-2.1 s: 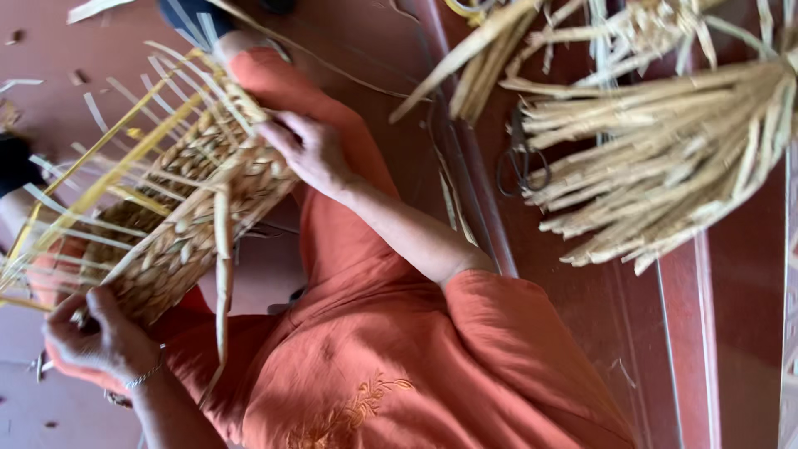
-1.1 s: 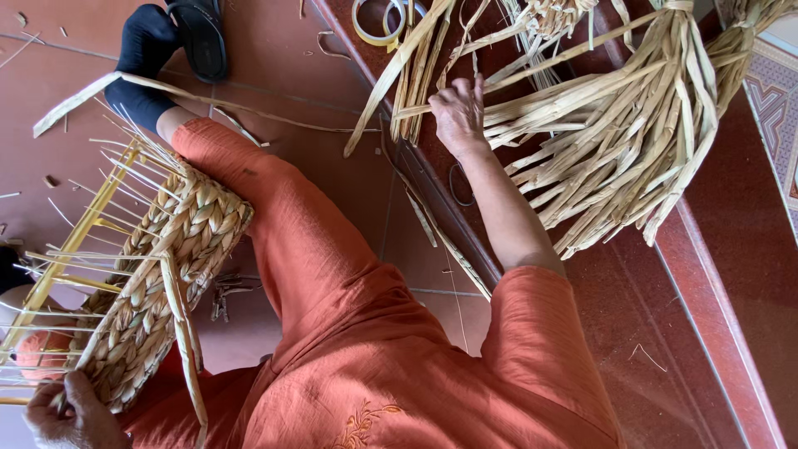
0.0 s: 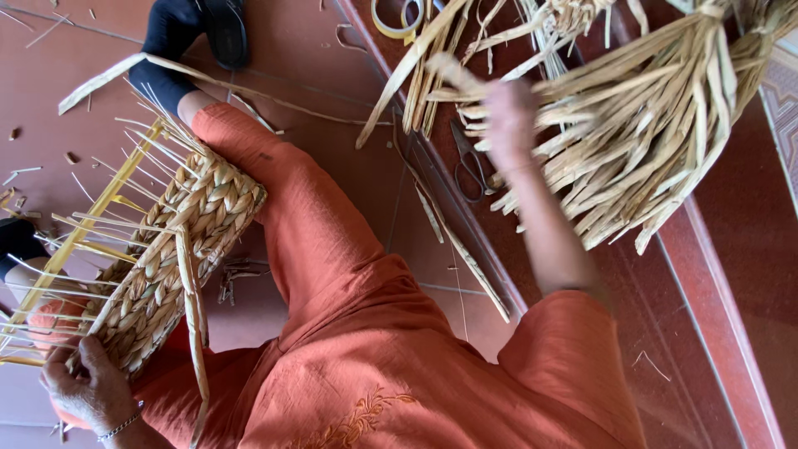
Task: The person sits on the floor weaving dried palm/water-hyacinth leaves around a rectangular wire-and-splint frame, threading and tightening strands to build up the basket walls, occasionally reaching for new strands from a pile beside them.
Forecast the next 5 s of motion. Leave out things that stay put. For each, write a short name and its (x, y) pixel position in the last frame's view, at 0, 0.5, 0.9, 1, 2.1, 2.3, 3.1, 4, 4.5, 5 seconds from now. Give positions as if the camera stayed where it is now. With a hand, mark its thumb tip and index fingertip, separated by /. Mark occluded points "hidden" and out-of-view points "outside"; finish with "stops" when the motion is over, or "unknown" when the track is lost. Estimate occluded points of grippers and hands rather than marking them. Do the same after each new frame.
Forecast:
large tied bundle of dried leaves: (630, 125) (625, 134) (610, 154) (611, 153) hidden hidden hidden hidden hidden hidden
long dried leaf strand: (524, 102) (464, 138) (403, 205) (415, 205) (183, 367) (171, 424) (106, 415) (145, 221) (210, 287) (69, 204)
left hand: (86, 348)/(81, 350) (156, 310)/(143, 302) (332, 228)/(354, 213) (335, 234)/(357, 225) outside/(53, 444) outside (72, 371)/(54, 371) (169, 239)/(191, 227) (231, 312)/(252, 305) (127, 437)/(127, 435)
right hand: (489, 88)/(486, 93) (408, 140)/(410, 136) (473, 121)/(514, 93) (543, 55)/(645, 15) (160, 251)/(94, 170) (133, 282)/(54, 222) (93, 274)/(35, 239) (1, 189)/outside outside outside

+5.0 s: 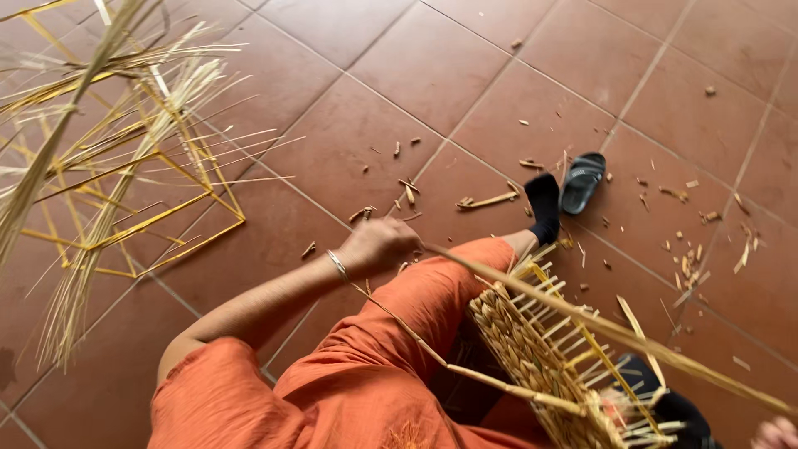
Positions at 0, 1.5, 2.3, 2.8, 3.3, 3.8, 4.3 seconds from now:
woven basket with yellow wire frame: (567, 362) (558, 350) (548, 347) (553, 350) (539, 346) (547, 348) (545, 350)
long dried leaf strand: (598, 327) (494, 313) (497, 295) (497, 290) (459, 257) (467, 251) (462, 283)
left hand: (408, 251)/(409, 251) (552, 393)/(558, 382) (487, 387)/(507, 373) (519, 333)/(525, 331) (529, 363)/(537, 361) (523, 388)/(522, 387) (499, 332)/(507, 329)
right hand: (790, 388)/(787, 388) (562, 409)/(570, 409) (570, 387)/(582, 381) (544, 385)/(557, 381) (553, 387)/(561, 383) (553, 374)/(557, 372) (548, 372)/(550, 378)

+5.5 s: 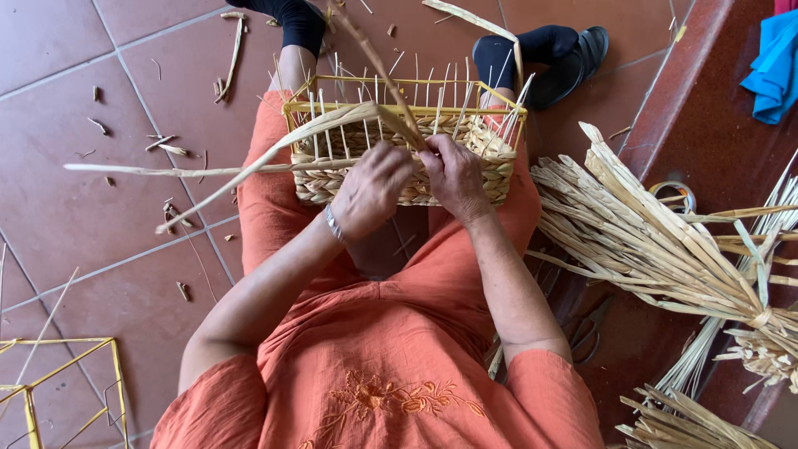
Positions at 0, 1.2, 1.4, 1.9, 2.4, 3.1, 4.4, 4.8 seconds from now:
woven basket with yellow wire frame: (403, 143) (402, 142) (401, 143) (403, 144) (402, 143) (412, 148) (416, 135) (429, 138)
long dried leaf strand: (274, 168) (245, 146) (280, 171) (559, 184) (466, 142) (329, 178) (137, 284) (137, 284)
left hand: (397, 174)/(412, 157) (391, 139)/(398, 128) (399, 128)/(392, 123) (375, 181)/(371, 151) (330, 157)/(334, 163) (347, 151)/(354, 158) (267, 190)/(272, 216) (396, 69)/(392, 66)
right hand: (424, 148)/(428, 142) (402, 134)/(422, 104) (418, 111)/(420, 104) (429, 136)/(435, 136) (472, 137)/(476, 140) (472, 96)/(471, 84) (429, 83)/(433, 71) (462, 82)/(467, 91)

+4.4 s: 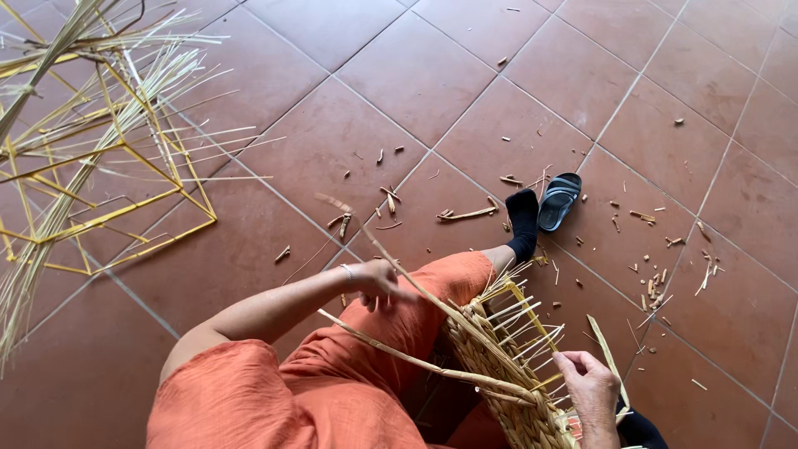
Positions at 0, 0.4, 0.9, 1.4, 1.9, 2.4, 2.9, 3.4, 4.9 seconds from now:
woven basket with yellow wire frame: (511, 368) (524, 383) (518, 389) (511, 369) (510, 368) (520, 370) stops
long dried leaf strand: (418, 289) (418, 289) (418, 289) (418, 289) (418, 289) (418, 289) (418, 289) (418, 289) (500, 350)
left hand: (418, 285)/(395, 295) (565, 333)/(563, 329) (545, 360)/(547, 353) (530, 352)/(521, 341) (529, 316)/(520, 312) (522, 352)/(527, 351) (525, 327)/(558, 331) (491, 294)/(503, 292) (457, 345)/(461, 336)
right hand: (557, 356)/(564, 353) (573, 381)/(567, 388) (566, 383)/(566, 385) (562, 398)/(562, 400) (576, 419)/(578, 418) (580, 390)/(586, 388) (533, 360)/(522, 375) (544, 369)/(540, 381) (511, 372)/(524, 385)

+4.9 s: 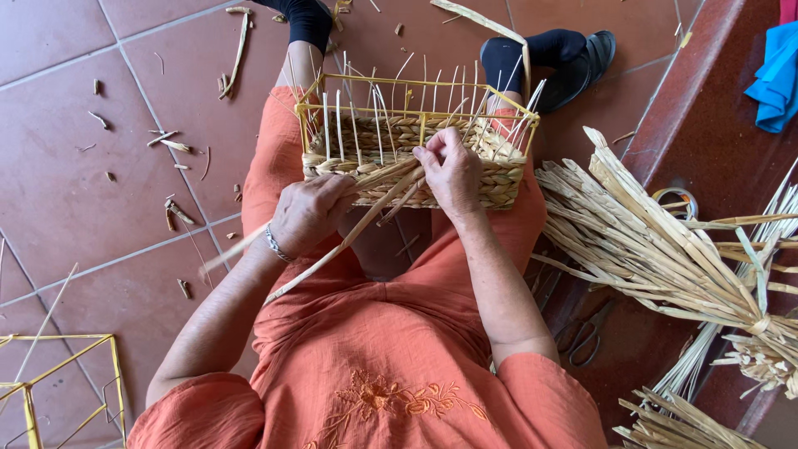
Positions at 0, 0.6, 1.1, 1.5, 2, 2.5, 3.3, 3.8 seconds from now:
long dried leaf strand: (343, 191) (271, 187) (281, 187) (314, 191) (275, 229) (261, 232) (216, 153) (273, 107)
left hand: (350, 193)/(343, 184) (383, 213)/(370, 203) (383, 182)/(393, 167) (381, 146)/(381, 142) (369, 180)/(373, 153) (350, 189)/(346, 188) (336, 171)/(346, 151) (383, 138)/(380, 135)
right hand: (415, 148)/(432, 146) (416, 149)/(405, 144) (407, 157)/(409, 151) (407, 159)/(405, 146) (399, 159)/(395, 156) (403, 148)/(408, 149) (394, 172)/(387, 155) (398, 154)/(398, 146)

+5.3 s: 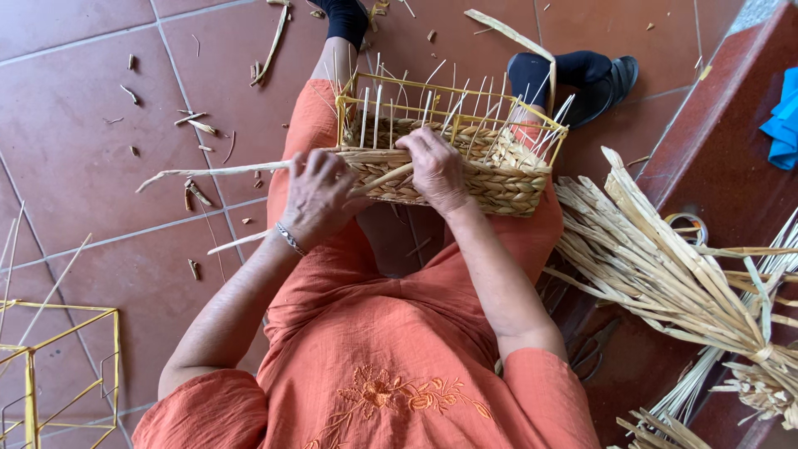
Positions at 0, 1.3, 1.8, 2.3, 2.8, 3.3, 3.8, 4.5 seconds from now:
woven basket with yellow wire frame: (446, 150) (447, 149) (446, 148) (426, 150) (412, 148) (438, 150) stops
large tied bundle of dried leaves: (673, 274) (673, 274) (673, 274) (673, 274) (673, 274) (685, 290) (635, 292) (657, 376)
long dried leaf strand: (274, 166) (274, 174) (266, 170) (240, 174) (227, 173) (315, 185) stops
long dried leaf strand: hidden hidden hidden hidden hidden (586, 234) (570, 265) (374, 201)
left hand: (357, 191)/(348, 176) (398, 174)/(396, 162) (341, 154)/(335, 156) (320, 146)/(314, 145) (309, 141)/(303, 134) (524, 224)/(531, 200) (507, 208)/(512, 220) (228, 78)/(243, 78)
right hand: (406, 143)/(400, 142) (398, 150)/(399, 148) (400, 143)/(403, 151) (519, 178)/(524, 173) (596, 214)/(595, 208) (599, 238)/(603, 239) (721, 324)/(717, 327) outside

